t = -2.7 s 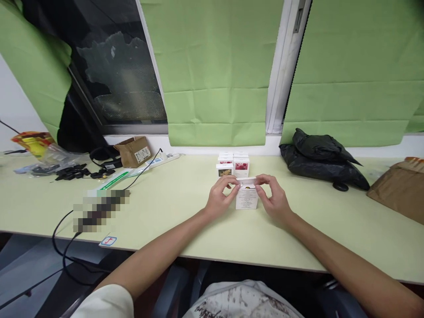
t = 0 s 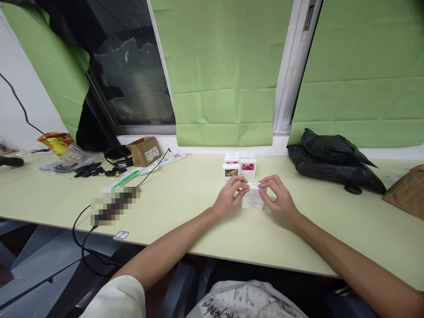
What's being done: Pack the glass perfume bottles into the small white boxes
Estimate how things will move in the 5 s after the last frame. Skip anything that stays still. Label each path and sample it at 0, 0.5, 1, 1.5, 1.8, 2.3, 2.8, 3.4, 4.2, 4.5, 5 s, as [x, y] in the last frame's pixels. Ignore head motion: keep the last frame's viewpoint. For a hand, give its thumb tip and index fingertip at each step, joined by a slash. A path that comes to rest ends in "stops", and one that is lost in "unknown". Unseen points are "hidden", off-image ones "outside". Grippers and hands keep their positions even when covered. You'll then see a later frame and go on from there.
small white box with yellow picture: [252, 196] [252, 196] [251, 195] [251, 192] [251, 192] [252, 190] [253, 187] [252, 184] [259, 177] stops
left hand: [246, 191]/[249, 190] [247, 189]/[249, 187] [241, 189]/[247, 184] [250, 195]/[244, 177] [246, 191]/[241, 181] [245, 195]/[240, 190] [244, 194]/[241, 194] [243, 192]/[245, 188] [227, 177]/[223, 175] [226, 177]/[224, 177] [228, 178]/[224, 172]
right hand: [263, 191]/[259, 189] [262, 191]/[260, 193] [260, 191]/[255, 183] [255, 197]/[254, 181] [260, 194]/[257, 177] [255, 196]/[259, 179] [257, 193]/[258, 186] [257, 189]/[259, 185] [264, 182]/[264, 176] [264, 182]/[266, 175] [262, 183]/[268, 172]

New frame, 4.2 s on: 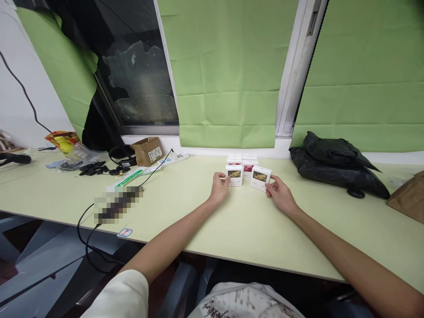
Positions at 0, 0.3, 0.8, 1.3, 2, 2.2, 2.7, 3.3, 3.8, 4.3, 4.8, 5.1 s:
small white box with yellow picture: [260, 178] [261, 177] [260, 177] [261, 177] [258, 177] [258, 178] [257, 178] [255, 177] stops
left hand: [229, 178]/[225, 176] [228, 178]/[226, 178] [230, 179]/[226, 173] [232, 180]/[227, 171] [231, 181]/[227, 171] [231, 180]/[227, 171] [232, 180]/[227, 171] [234, 181]/[227, 170] [235, 182]/[228, 170] stops
right hand: [266, 184]/[266, 178] [266, 184]/[268, 177] [264, 184]/[270, 174] [262, 186]/[268, 173] [260, 187]/[266, 173] stops

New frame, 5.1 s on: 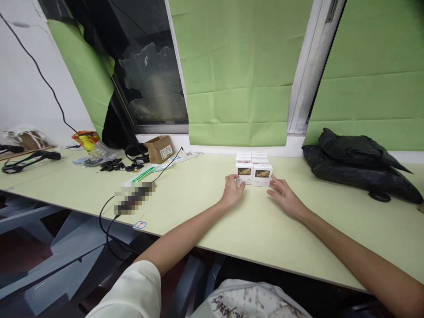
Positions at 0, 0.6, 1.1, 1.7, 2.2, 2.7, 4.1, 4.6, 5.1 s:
small white box with yellow picture: [262, 176] [261, 173] [262, 172] [262, 172] [261, 171] [260, 171] [261, 169] [261, 167] [262, 165]
small white box with yellow picture: [244, 173] [243, 171] [244, 170] [244, 170] [244, 170] [244, 169] [244, 168] [245, 165] [246, 164]
left hand: [244, 183]/[239, 178] [242, 180]/[241, 177] [244, 181]/[243, 177] [244, 181]/[244, 176] [258, 195]/[260, 183] [243, 182]/[240, 178] [249, 180]/[246, 164] [250, 175]/[246, 161] [246, 177]/[238, 162]
right hand: [268, 189]/[270, 173] [267, 189]/[270, 173] [265, 191]/[263, 177] [263, 195]/[260, 180] [270, 191]/[266, 180] [269, 192]/[265, 179] [255, 179]/[259, 164] unknown

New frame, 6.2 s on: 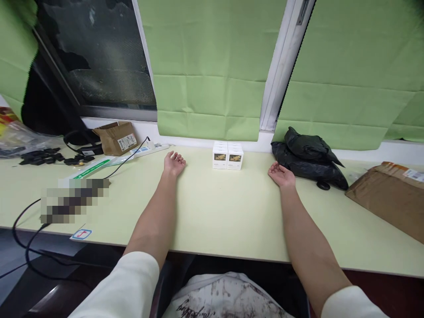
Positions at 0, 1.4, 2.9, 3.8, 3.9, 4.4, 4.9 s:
left hand: [174, 151]/[175, 154] [194, 155]/[187, 161] [199, 160]/[197, 162] [200, 162]/[193, 159] [201, 163]/[193, 159] [199, 163]/[195, 162] [196, 165]/[194, 163]
right hand: [276, 165]/[279, 163] [267, 160]/[274, 168] [255, 168]/[255, 169] stops

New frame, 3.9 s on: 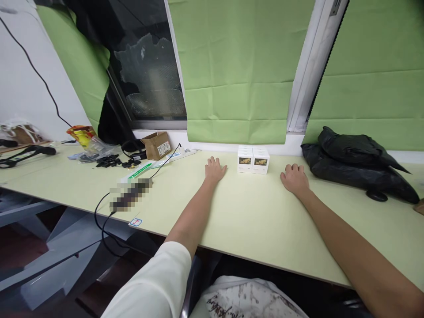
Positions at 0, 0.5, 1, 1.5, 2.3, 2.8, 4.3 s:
small white box with yellow picture: [245, 163] [245, 163] [245, 163] [245, 163] [245, 163] [244, 162] [253, 177]
left hand: [226, 166]/[219, 162] [225, 166]/[220, 165] [222, 167]/[220, 166] [222, 167]/[219, 166] [223, 168]/[222, 169] [241, 168]/[239, 153] [261, 191]/[258, 171]
right hand: [283, 173]/[288, 171] [285, 172]/[287, 172] [283, 173]/[285, 173] [284, 173]/[287, 173] [284, 175]/[287, 174] [284, 175]/[286, 173] [260, 175]/[261, 181]

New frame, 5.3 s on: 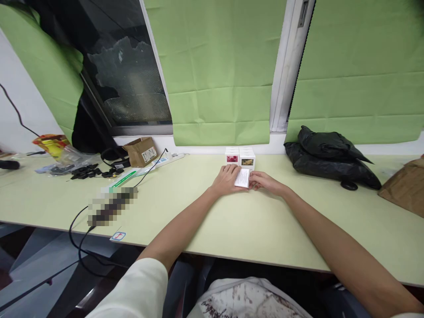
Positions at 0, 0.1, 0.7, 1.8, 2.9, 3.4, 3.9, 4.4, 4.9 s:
right hand: [247, 179]/[249, 181] [247, 180]/[249, 181] [247, 182]/[248, 181] [246, 176]/[247, 177] [246, 178]/[249, 180] [248, 179]/[250, 180] [255, 168]/[256, 168] [248, 174]/[250, 180] [251, 179]/[253, 182]

